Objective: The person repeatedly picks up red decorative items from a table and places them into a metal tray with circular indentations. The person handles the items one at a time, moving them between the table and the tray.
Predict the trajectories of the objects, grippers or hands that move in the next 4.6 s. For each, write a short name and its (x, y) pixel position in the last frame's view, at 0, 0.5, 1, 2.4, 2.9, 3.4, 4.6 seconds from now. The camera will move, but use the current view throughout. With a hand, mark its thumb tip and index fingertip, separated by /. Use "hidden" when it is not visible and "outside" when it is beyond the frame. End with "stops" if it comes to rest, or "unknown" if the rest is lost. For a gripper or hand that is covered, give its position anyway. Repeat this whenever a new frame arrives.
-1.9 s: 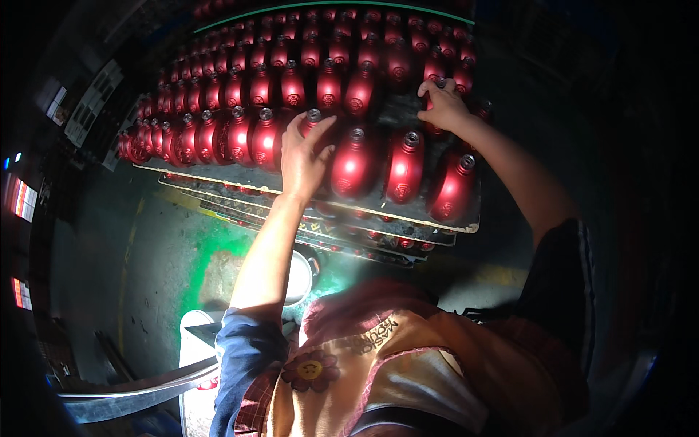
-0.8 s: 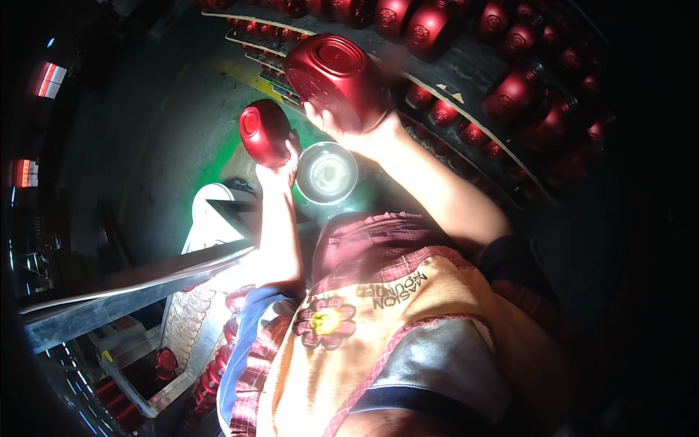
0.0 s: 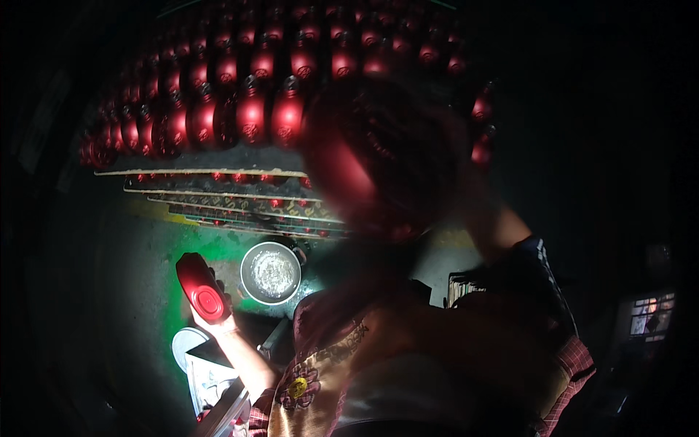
round red embossed bottle: (202, 287) (249, 206) (318, 139) (330, 129) (330, 129) (330, 129) hidden
round red embossed bottle: (377, 153) (448, 47) (416, 83) hidden (427, 93) hidden hidden
round red embossed bottle: (288, 115) (288, 115) (288, 115) (291, 102) (294, 100) (204, 190) (207, 307)
round red embossed bottle: hidden hidden hidden (371, 75) (378, 68) (365, 36) (237, 242)
left hand: (188, 296)/(194, 271) (226, 209)/(193, 187) (338, 152)/(329, 125) (305, 126)/(302, 89) (305, 116)/(302, 78) (171, 211)/(144, 185) (199, 309)/(209, 279)
right hand: (423, 108)/(379, 85) (463, 41)/(451, 16) (421, 82)/(408, 63) (355, 73)/(361, 55) (372, 61)/(367, 37) (419, 19)/outside (245, 222)/(213, 245)

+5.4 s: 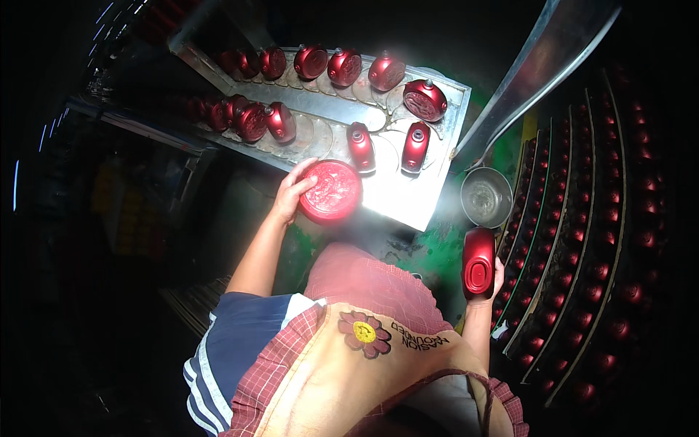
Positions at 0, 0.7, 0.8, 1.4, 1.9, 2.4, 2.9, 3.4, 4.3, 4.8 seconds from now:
round red embossed bottle: (330, 191) (337, 137) (335, 136) (312, 124) (312, 124) (312, 124) (312, 124) hidden hidden hidden
round red embossed bottle: (478, 262) (382, 198) (382, 199) (408, 224) (430, 231) (433, 233) (408, 222) (401, 264) (448, 330) (609, 212)
round red embossed bottle: (424, 101) (424, 101) (424, 101) (424, 101) (375, 167) (319, 138) (316, 134) hidden hidden hidden
left hand: (318, 178)/(318, 160) (355, 164)/(365, 157) (355, 161)/(364, 155) (367, 149)/(375, 129) (383, 166)/(392, 159) (329, 143)/(331, 126) (317, 139)/(323, 130) (382, 163)/(389, 164) (427, 314)/(467, 315) (597, 219)/(612, 187)
right hand: (497, 258)/(488, 235) (390, 205)/(403, 187) (391, 208)/(404, 189) (418, 235)/(431, 215) (441, 239)/(450, 219) (448, 239)/(456, 220) (411, 234)/(425, 215) (393, 269)/(415, 266) (440, 334)/(461, 327) (577, 373)/(592, 365)

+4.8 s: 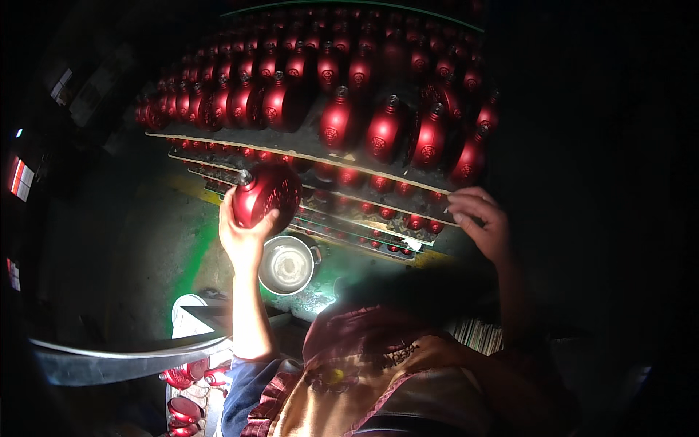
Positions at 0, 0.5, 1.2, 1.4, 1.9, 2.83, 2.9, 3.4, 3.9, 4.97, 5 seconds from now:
round red embossed bottle: (339, 120) (339, 120) (339, 120) (339, 120) (339, 120) (387, 144) (387, 145) (299, 105) (216, 169) (382, 74) (384, 75)
round red embossed bottle: (266, 197) (290, 127) (315, 113) (314, 107) (351, 110) (331, 177) (317, 195) (226, 241) (199, 240) (254, 194) (262, 188)
left hand: (276, 216)/(240, 190) (307, 138)/(272, 118) (329, 127)/(296, 104) (324, 130)/(297, 105) (359, 139)/(367, 104) (320, 197)/(305, 166) (300, 210)/(283, 183) (210, 261)/(213, 240) (196, 248)/(206, 233) (222, 193)/(217, 173) (236, 188)/(223, 166)
right hand: (455, 218)/(448, 200) (349, 101)/(339, 90) (360, 108)/(350, 102) (378, 106)/(365, 94) (408, 134)/(378, 131) (396, 133)/(379, 131) (398, 135)/(380, 132) (329, 116)/(313, 93) (228, 182)/(223, 166) (410, 84)/(378, 61) (411, 84)/(380, 64)

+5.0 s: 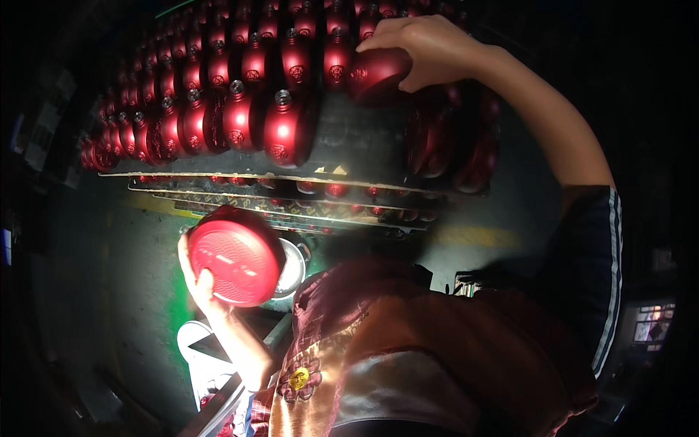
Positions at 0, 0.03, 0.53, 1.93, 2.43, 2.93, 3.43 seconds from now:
round red embossed bottle: (235, 257) (243, 251) (354, 141) (365, 134) stops
round red embossed bottle: (287, 129) (287, 129) (287, 129) (296, 123) (303, 130) stops
round red embossed bottle: (240, 117) (240, 117) (240, 117) (240, 117) (240, 117) (239, 110) (184, 180)
round red embossed bottle: (337, 60) (337, 60) (337, 60) (337, 60) (337, 60) (341, 58) outside
left hand: (200, 276)/(183, 239) (214, 270)/(188, 231) (357, 169)/(321, 124) (311, 146)/(272, 109) (296, 142)/(257, 109) (267, 117)/(253, 88) (182, 197)/(144, 194)
right hand: (414, 79)/(365, 48) (413, 78)/(366, 51) (393, 80)/(356, 77) (337, 66)/(314, 47) (316, 69)/(320, 39) (328, 67)/(321, 38) outside

